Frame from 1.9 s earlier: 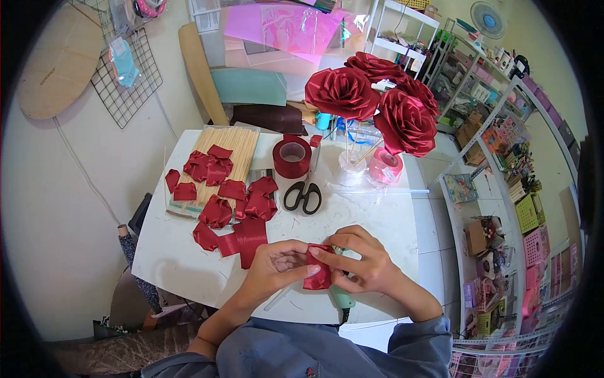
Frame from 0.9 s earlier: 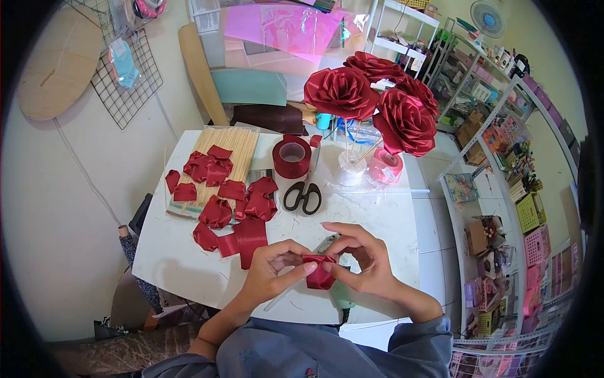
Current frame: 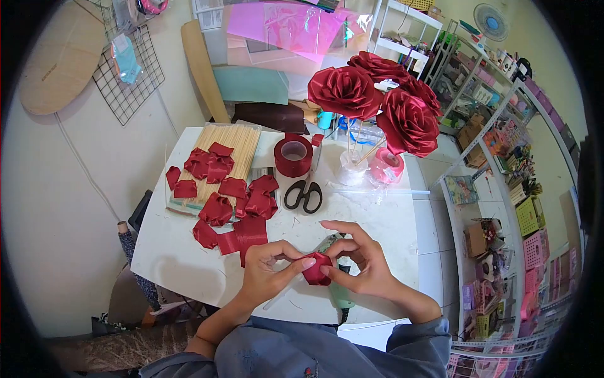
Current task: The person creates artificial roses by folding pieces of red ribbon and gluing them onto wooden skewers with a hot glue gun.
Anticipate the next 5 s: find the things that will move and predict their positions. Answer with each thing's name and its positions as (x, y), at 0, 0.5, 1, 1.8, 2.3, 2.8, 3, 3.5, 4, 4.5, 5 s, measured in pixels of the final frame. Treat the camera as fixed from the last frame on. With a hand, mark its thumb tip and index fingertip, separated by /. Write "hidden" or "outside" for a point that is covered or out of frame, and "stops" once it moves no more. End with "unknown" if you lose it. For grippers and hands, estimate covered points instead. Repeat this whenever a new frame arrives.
folded red ribbon petal: (317, 268) (319, 269) (241, 205) stops
red satin ribbon piece: (251, 237) (251, 237) (251, 237) (251, 237) (252, 243) (260, 240) (287, 251) (301, 261) (299, 265) stops
mint green hot glue gun: (339, 274) (339, 274) (339, 274) (355, 267) (367, 272) (352, 279) (355, 280) (349, 282) (343, 283) stops
left hand: (310, 261)/(307, 261) (311, 262)/(305, 235) (227, 190)/(222, 181) (258, 245)/(238, 241) (245, 239)/(238, 237) (250, 240)/(245, 222) (280, 251)/(271, 236) (297, 264)/(303, 247) (294, 268)/(303, 249) (292, 270)/(304, 253) (290, 271)/(303, 252)
right hand: (325, 271)/(324, 223) (328, 271)/(327, 224) (350, 287)/(369, 259) (345, 286)/(360, 264) (352, 283)/(347, 270) (334, 287)/(331, 275) (334, 290)/(329, 277) (327, 293)/(327, 281) (321, 294)/(323, 287) stops

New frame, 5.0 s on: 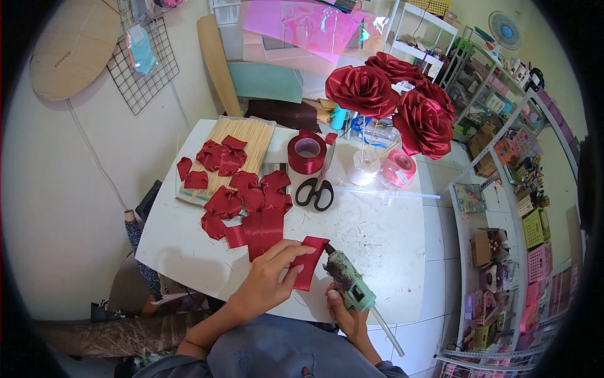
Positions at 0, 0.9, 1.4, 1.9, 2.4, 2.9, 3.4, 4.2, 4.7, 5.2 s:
red satin ribbon piece: (308, 263) (282, 232) (288, 234) (283, 224) (333, 249) (344, 262) (341, 267) (342, 271) stops
mint green hot glue gun: (349, 282) (337, 289) (337, 289) (350, 265) (358, 251) stops
left hand: (298, 268)/(312, 248) (286, 244)/(279, 217) (296, 248)/(283, 224) (292, 240)/(272, 205) (335, 268)/(329, 216) (345, 278)/(347, 234) (339, 278)/(343, 233) (341, 279)/(345, 237) (342, 280)/(351, 243) unknown
right hand: (327, 292)/(329, 291) (314, 300)/(323, 291) (312, 301)/(323, 294) (334, 284)/(348, 269) (375, 255)/(384, 235) (364, 255)/(364, 245) (359, 265)/(355, 252) (360, 272)/(352, 254) (349, 262)/(364, 228) (349, 259)/(366, 226)

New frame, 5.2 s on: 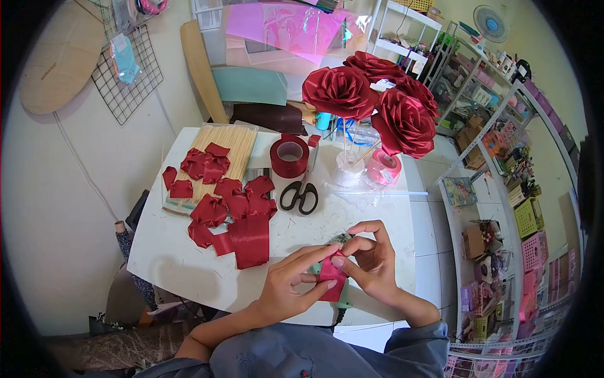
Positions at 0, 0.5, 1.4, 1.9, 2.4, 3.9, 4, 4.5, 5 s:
red satin ribbon piece: (331, 276) (330, 272) (329, 273) (314, 263) (321, 256) (307, 238) (307, 238) (323, 249) (321, 252)
right hand: (335, 262)/(350, 229) (345, 255)/(346, 237) (339, 257)/(334, 254) (335, 294)/(330, 279) (333, 281)/(336, 270) (398, 226)/(399, 220) (404, 230)/(403, 229) (340, 257)/(337, 255) (337, 257)/(337, 255)

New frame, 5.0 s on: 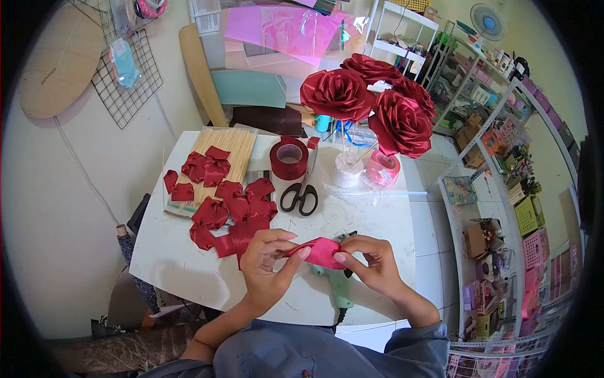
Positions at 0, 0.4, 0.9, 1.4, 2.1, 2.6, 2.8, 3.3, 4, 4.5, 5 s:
red satin ribbon piece: (321, 252) (319, 248) (316, 274) (294, 247) (288, 248) (294, 249) (293, 249) (292, 252) (289, 251) (283, 247) (280, 249)
mint green hot glue gun: (334, 274) (334, 274) (334, 274) (331, 262) (352, 282) (336, 281) (336, 281) (333, 280) (351, 279) (329, 291) (358, 264)
left hand: (303, 252)/(291, 234) (302, 251)/(287, 232) (316, 280)/(318, 238) (293, 254)/(296, 228) (280, 241)/(274, 223) (288, 247)/(295, 237) (290, 250)/(294, 235) (290, 254)/(296, 237) (287, 253)/(289, 233) (279, 250)/(279, 228) (277, 248)/(269, 222)
right hand: (337, 257)/(336, 255) (343, 253)/(339, 251) (334, 267)/(334, 257) (328, 289)/(349, 264) (330, 300)/(331, 283) (317, 294)/(317, 285) (314, 294)/(317, 284) (311, 293)/(315, 285) (326, 292)/(329, 285) (310, 303)/(318, 297) (338, 280)/(352, 269)

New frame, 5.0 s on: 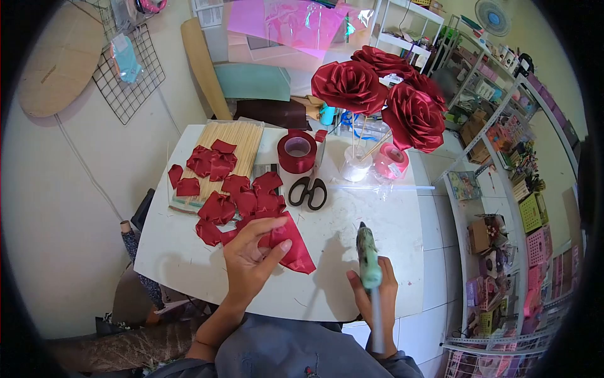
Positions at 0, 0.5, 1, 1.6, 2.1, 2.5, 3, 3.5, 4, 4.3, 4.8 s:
red satin ribbon piece: (291, 245) (317, 262) (338, 273) (332, 273) (332, 275) (332, 276) (329, 272) (330, 272) (328, 272) (325, 263) (343, 243)
mint green hot glue gun: (368, 259) (356, 261) stops
left hand: (288, 244)/(280, 217) (312, 261)/(306, 227) (332, 268)/(333, 249) (324, 263)/(331, 257) (325, 270)/(331, 266) (330, 264)/(327, 253) (323, 259)/(312, 235) (324, 258)/(312, 236) (323, 258)/(312, 238) (318, 252)/(308, 237) (328, 266)/(318, 240)
right hand: (348, 275)/(363, 264) (362, 272)/(369, 245) (351, 252)/(348, 248) (341, 258)/(339, 251) (341, 259)/(339, 253) (339, 258)/(337, 248) (336, 256)/(337, 243) (336, 256)/(339, 243) (336, 256)/(338, 239) (331, 265)/(331, 228) (345, 251)/(354, 212)

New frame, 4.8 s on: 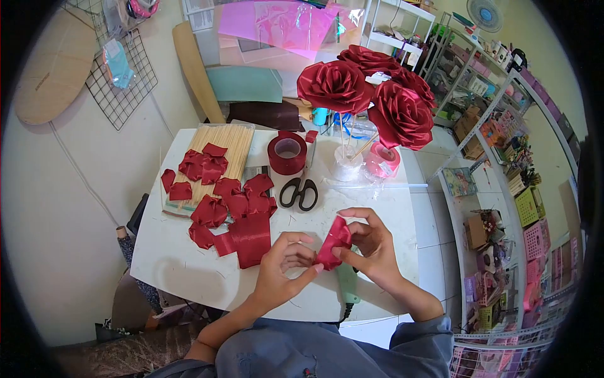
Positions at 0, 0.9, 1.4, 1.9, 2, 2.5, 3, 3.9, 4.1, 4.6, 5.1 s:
red satin ribbon piece: (334, 244) (329, 263) (324, 270) (318, 276) (317, 276) (313, 278) (310, 281) (201, 211) hidden hidden hidden
mint green hot glue gun: (345, 271) (345, 271) (345, 271) (345, 271) (345, 271) (345, 271) (345, 271) (338, 256) (338, 256) (357, 257) (357, 261)
left hand: (320, 267)/(309, 241) (324, 273)/(323, 249) (322, 274)/(325, 255) (305, 269)/(316, 264) (302, 265)/(316, 264) (294, 258)/(314, 261) (298, 269)/(305, 269) (216, 203)/(211, 205) (207, 204)/(199, 194) (261, 231)/(250, 207) (248, 221)/(249, 211)
right hand: (336, 251)/(343, 212) (340, 247)/(335, 238) (341, 260)/(328, 252) (339, 276)/(322, 258) (337, 277)/(320, 258) (328, 281)/(313, 264) (324, 293)/(309, 264) (330, 285)/(361, 261) (335, 284)/(359, 263) (348, 281)/(367, 259) (350, 285)/(353, 263)

